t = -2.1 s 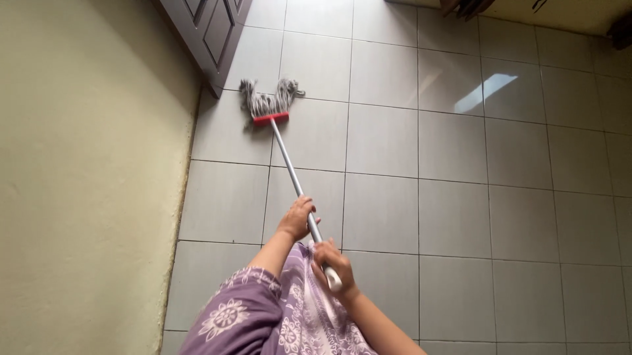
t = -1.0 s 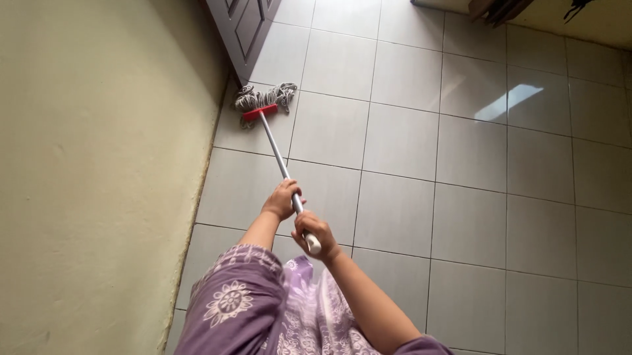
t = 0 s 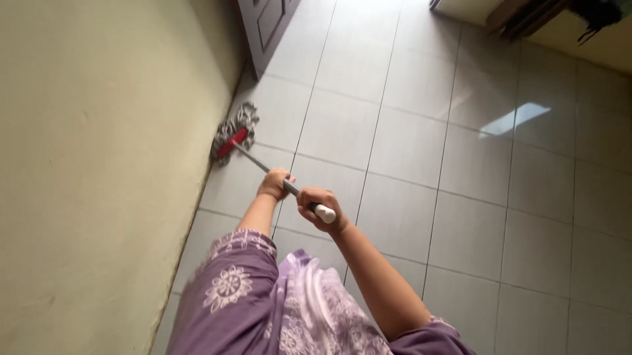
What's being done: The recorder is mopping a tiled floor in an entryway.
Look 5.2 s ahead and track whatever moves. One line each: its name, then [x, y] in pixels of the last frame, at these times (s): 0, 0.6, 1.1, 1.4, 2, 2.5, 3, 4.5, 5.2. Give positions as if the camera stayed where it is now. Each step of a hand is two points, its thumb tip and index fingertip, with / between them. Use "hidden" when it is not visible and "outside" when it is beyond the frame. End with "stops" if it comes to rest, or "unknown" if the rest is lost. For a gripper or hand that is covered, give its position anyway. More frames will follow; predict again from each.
string mop with red head and silver handle: [259, 164] [273, 223] [276, 214] [304, 212] [240, 176] [284, 193] [258, 142] [344, 238] [391, 131]
left hand: [295, 176]/[286, 180] [307, 244]/[297, 256] [321, 223]/[314, 236] [345, 233]/[335, 243] [286, 192]/[280, 198] [316, 225]/[308, 225] [296, 184]/[292, 175] [373, 284]/[356, 277] [387, 189]/[389, 183]
right hand: [296, 203]/[309, 211] [298, 307]/[315, 314] [330, 278]/[346, 280] [337, 289]/[352, 294] [280, 230]/[295, 238] [289, 272]/[305, 282] [289, 205]/[298, 215] [352, 306]/[362, 322] [379, 179]/[383, 190]

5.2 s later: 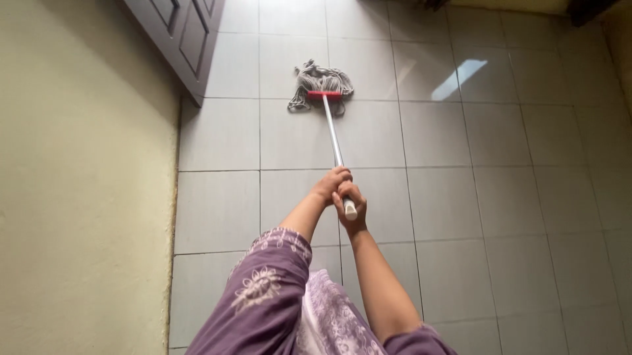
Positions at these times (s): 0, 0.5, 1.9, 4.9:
string mop with red head and silver handle: [334, 137] [262, 228] [256, 144] [146, 117]
dark brown panelled door: [184, 35] [184, 35] [184, 35] outside
left hand: [351, 190]/[352, 183] [314, 247]/[302, 256] [290, 176]/[286, 179] outside
right hand: [333, 192]/[341, 201] [313, 307]/[332, 312] [270, 218]/[279, 222] [165, 170]/[189, 191]

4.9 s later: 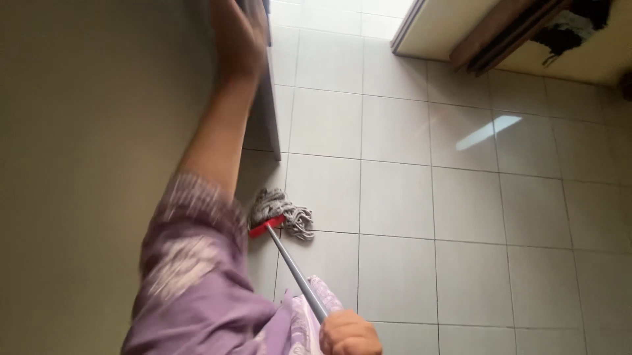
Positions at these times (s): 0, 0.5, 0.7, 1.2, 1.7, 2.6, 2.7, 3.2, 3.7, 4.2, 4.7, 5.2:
string mop with red head and silver handle: [291, 264] [227, 199] [222, 166] [247, 264] [235, 179] [209, 92] [218, 127] [248, 223] [284, 253] [354, 216] [324, 205] [321, 215]
dark brown panelled door: [265, 89] [270, 79] [270, 79] [270, 79] [270, 79] [270, 79] [270, 79] [270, 79] [270, 79] [270, 79] [270, 79] [277, 95]
left hand: outside [271, 236]/[259, 233] [262, 196]/[262, 191] [304, 319]/[293, 320] [252, 213]/[255, 207] outside/[226, 352] [230, 324]/[230, 310] [286, 264]/[276, 273] [323, 272]/[312, 283] [359, 254]/[354, 256] [327, 243]/[325, 246] [324, 249]/[322, 254]
right hand: [330, 347]/outside [234, 291]/[249, 295] [232, 219]/[236, 228] outside [234, 255]/[238, 258] [229, 129]/[223, 125] [239, 182]/[233, 181] [255, 334]/[268, 341] outside [343, 323]/[354, 331] [315, 318]/[327, 324] [313, 331]/[326, 338]

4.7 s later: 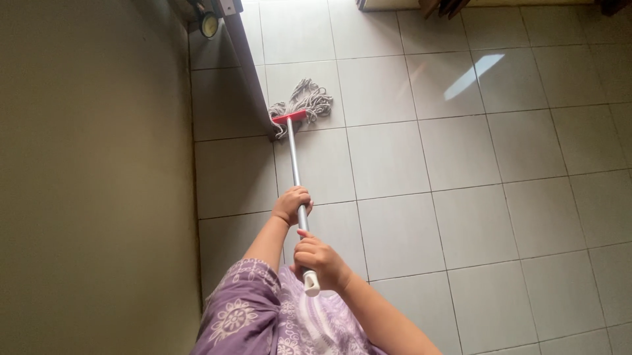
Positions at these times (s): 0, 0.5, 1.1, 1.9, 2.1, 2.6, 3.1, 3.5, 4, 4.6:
string mop with red head and silver handle: [294, 162] [290, 170] [295, 251] outside outside [378, 300] [376, 346] outside outside outside
dark brown panelled door: [246, 57] [234, 60] [221, 163] stops
left hand: [308, 202]/[307, 206] [305, 208]/[304, 212] [340, 253]/[333, 261] outside outside [392, 320]/[393, 326] outside outside outside outside
right hand: [292, 267]/[303, 269] [290, 277]/[301, 281] [371, 328]/[389, 331] outside outside outside outside outside outside outside

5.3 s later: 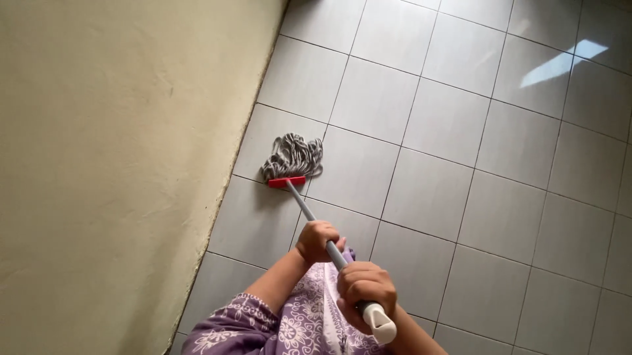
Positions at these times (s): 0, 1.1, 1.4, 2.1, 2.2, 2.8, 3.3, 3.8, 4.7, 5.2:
string mop with red head and silver handle: [304, 207] [227, 191] [246, 135] [274, 152] [282, 152] [411, 122] [446, 216] [487, 230] [518, 243] [562, 274]
left hand: [341, 240]/[329, 247] [266, 216]/[253, 225] [267, 171]/[257, 179] [307, 197]/[298, 200] [314, 193]/[302, 200] [385, 169]/[393, 169] [449, 255]/[431, 256] [469, 267]/[457, 266] [480, 281]/[469, 270] [512, 304]/[503, 303]
right hand: [335, 301]/[355, 309] [221, 286]/[239, 294] [217, 228]/[230, 235] [284, 248]/[297, 252] [290, 244]/[304, 248] [384, 204]/[391, 212] [484, 331]/[506, 348] [504, 341]/outside outside outside

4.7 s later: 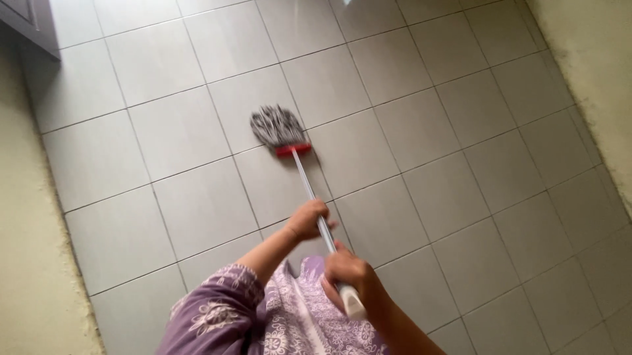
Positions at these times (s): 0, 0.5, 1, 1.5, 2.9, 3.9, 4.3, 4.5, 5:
string mop with red head and silver handle: [305, 180] [351, 179] [344, 106] [414, 175] [474, 135] [468, 132] [427, 108] [390, 79] [443, 109]
left hand: [334, 223]/[321, 221] [367, 221]/[361, 226] [354, 167]/[357, 162] [423, 222]/[413, 222] [480, 188]/[465, 188] [480, 177]/[472, 184] [433, 151]/[426, 152] [391, 127]/[388, 119] [459, 154]/[453, 151]
right hand: [323, 280]/[329, 289] [380, 277]/[392, 283] [355, 178]/[362, 178] [476, 249]/[495, 254] [561, 152]/[577, 157] [560, 179]/[579, 180] [478, 158]/[489, 166] [425, 123]/[431, 130] [500, 148]/[513, 155]

